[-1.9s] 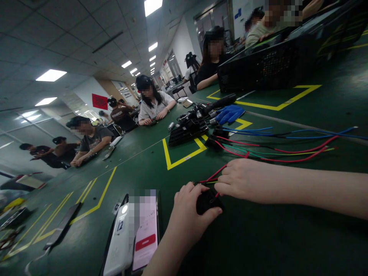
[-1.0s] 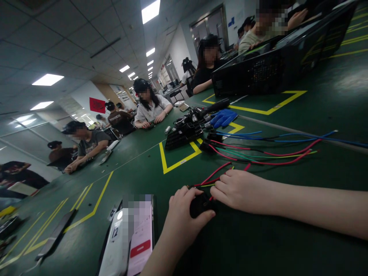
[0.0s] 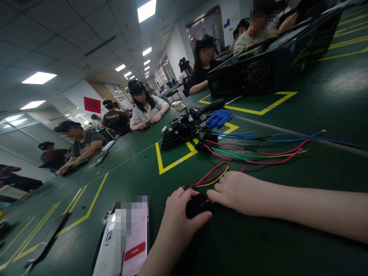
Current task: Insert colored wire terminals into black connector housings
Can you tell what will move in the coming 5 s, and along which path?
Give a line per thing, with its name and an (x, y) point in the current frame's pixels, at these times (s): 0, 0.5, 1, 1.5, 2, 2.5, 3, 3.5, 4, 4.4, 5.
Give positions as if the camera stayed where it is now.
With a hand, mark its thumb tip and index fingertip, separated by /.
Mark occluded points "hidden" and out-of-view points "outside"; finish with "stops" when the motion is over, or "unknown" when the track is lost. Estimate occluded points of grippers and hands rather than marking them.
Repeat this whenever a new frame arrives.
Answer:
right hand: (219, 197)/(217, 198) (209, 191)/(210, 193) (217, 193)/(217, 199) (210, 192)/(212, 195) (210, 202)/(209, 203) (207, 198)/(210, 205) (209, 199)/(210, 206) (211, 200)/(212, 206) (212, 199)/(214, 206) (209, 197)/(210, 202) (209, 197)/(211, 204)

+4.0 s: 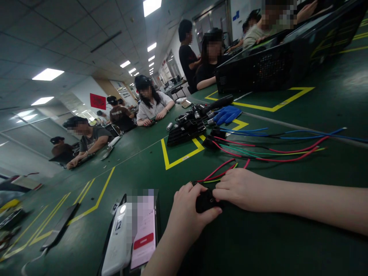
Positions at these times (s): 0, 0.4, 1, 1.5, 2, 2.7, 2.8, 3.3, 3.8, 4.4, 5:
short red wire: (233, 180) (232, 178) (231, 183) (230, 184) (231, 183) (232, 182) (232, 181) (235, 184) (230, 191) (215, 180) (221, 177)
right hand: (220, 194)/(223, 202) (218, 193)/(219, 197) (218, 192)/(220, 199) (216, 192)/(217, 196) (218, 193)/(220, 199) (219, 193)/(221, 200) (220, 194)/(222, 201) (223, 195)/(224, 200) (226, 194)/(231, 199) (227, 173)/(222, 179) (219, 174)/(213, 176)

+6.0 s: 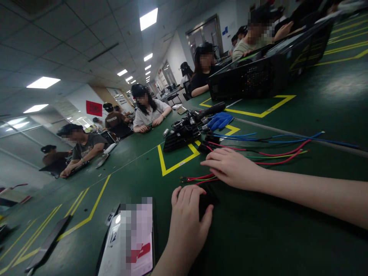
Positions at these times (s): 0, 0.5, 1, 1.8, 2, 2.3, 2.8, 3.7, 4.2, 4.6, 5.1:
black connector housing: (206, 200) (194, 186) (191, 178) stops
black connector housing with green wire: (204, 150) (205, 149) (194, 167) (205, 203) stops
long red wire with black sleeve: (259, 153) (259, 153) (241, 154) (238, 165) (241, 165) (239, 162) (246, 169) (247, 166) (241, 155) (248, 167) (245, 152)
long red wire: (262, 164) (262, 164) (240, 166) (241, 185) (247, 187) (251, 190) (262, 191) (264, 192) (263, 190) (265, 192) (262, 194)
green wire with yellow-green end: (255, 158) (248, 158) (241, 159) (235, 179) (240, 178) (243, 180) (248, 185) (249, 184) (248, 179) (251, 184) (250, 179)
left hand: (202, 206)/(206, 197) (189, 197)/(193, 183) (185, 194)/(188, 177) (212, 210)/(206, 195) (214, 213)/(209, 194) (213, 212)/(210, 194) (211, 211)/(208, 196) stops
right hand: (212, 167)/(202, 165) (219, 156)/(215, 148) (222, 161)/(208, 151) (218, 180)/(225, 187) (221, 183)/(225, 188) (222, 176)/(221, 181) (224, 182)/(229, 189) (226, 181)/(229, 188) (222, 172)/(220, 178) (226, 184)/(231, 190) (221, 175)/(220, 181)

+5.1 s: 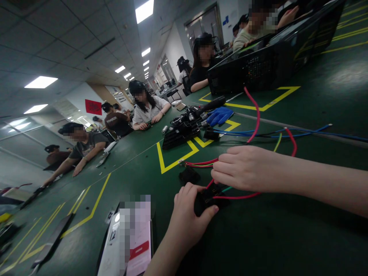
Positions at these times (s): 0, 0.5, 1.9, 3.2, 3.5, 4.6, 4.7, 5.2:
long red wire with black sleeve: (244, 148) (245, 160) (249, 161) (242, 154) (244, 152) (251, 161) (250, 161) (245, 150)
long red wire: (262, 191) (267, 189) (267, 190) (269, 190) (268, 189) (271, 190) (270, 190) (267, 189)
green wire with yellow-green end: (250, 176) (250, 178) (251, 181) (249, 178) (250, 178) (252, 184) (250, 183) (247, 177)
right hand: (219, 172)/(219, 179) (226, 174)/(226, 179) (228, 177)/(232, 183) (222, 171)/(221, 176) (224, 171)/(222, 176) (230, 177)/(233, 182) (229, 174)/(230, 180) (224, 166)/(220, 173)

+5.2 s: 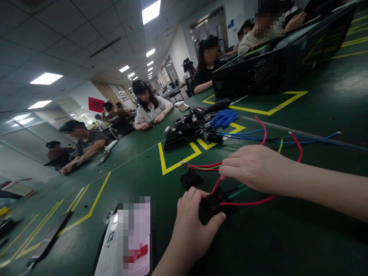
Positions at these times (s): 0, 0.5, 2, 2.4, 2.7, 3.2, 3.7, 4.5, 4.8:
long red wire with black sleeve: (252, 155) (254, 155) (248, 169) stops
long red wire: (274, 196) (277, 197) (272, 178) (262, 172) (265, 172) (266, 174) (262, 171) (262, 168) (264, 174)
green wire with yellow-green end: (254, 182) (262, 184) (253, 174) (255, 175) (254, 172) (253, 173) (253, 172) (252, 170) (248, 172)
left hand: (218, 217)/(212, 206) (218, 217)/(213, 204) (211, 214)/(207, 200) (211, 214)/(208, 200) (212, 214)/(208, 201) (212, 213)/(208, 200) (212, 213)/(207, 201) (211, 212)/(207, 200) (211, 210)/(206, 198)
right hand: (229, 170)/(225, 178) (232, 165)/(229, 171) (239, 206)/(234, 208) (233, 205)/(234, 208) (232, 201)/(232, 205) (238, 206)/(239, 209) (231, 203)/(235, 206) (232, 198)/(228, 199) (241, 205)/(239, 209)

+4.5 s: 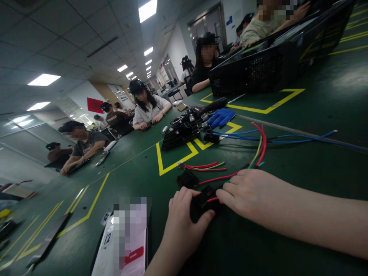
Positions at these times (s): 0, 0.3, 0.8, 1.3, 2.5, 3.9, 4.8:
black connector housing with green wire: (203, 202) (203, 202) (203, 203) (203, 202) (201, 202) (207, 210) (209, 219)
long red wire: (256, 168) (259, 174) (257, 168) (260, 174) (255, 168) (246, 170) (244, 175)
green wire with yellow-green end: (247, 170) (243, 172) (247, 171) (245, 171) (242, 170) (255, 188) (268, 198)
left hand: (206, 213)/(203, 201) (206, 211)/(202, 199) (206, 212)/(204, 200) (207, 211)/(203, 200) (206, 210)/(201, 200) (208, 222)/(206, 206) (218, 235)/(212, 212)
right hand: (227, 199)/(223, 200) (236, 206)/(234, 209) (227, 200)/(225, 201) (240, 208)/(235, 211) (235, 200)/(230, 203) (228, 185)/(223, 188) (229, 218)/(230, 212)

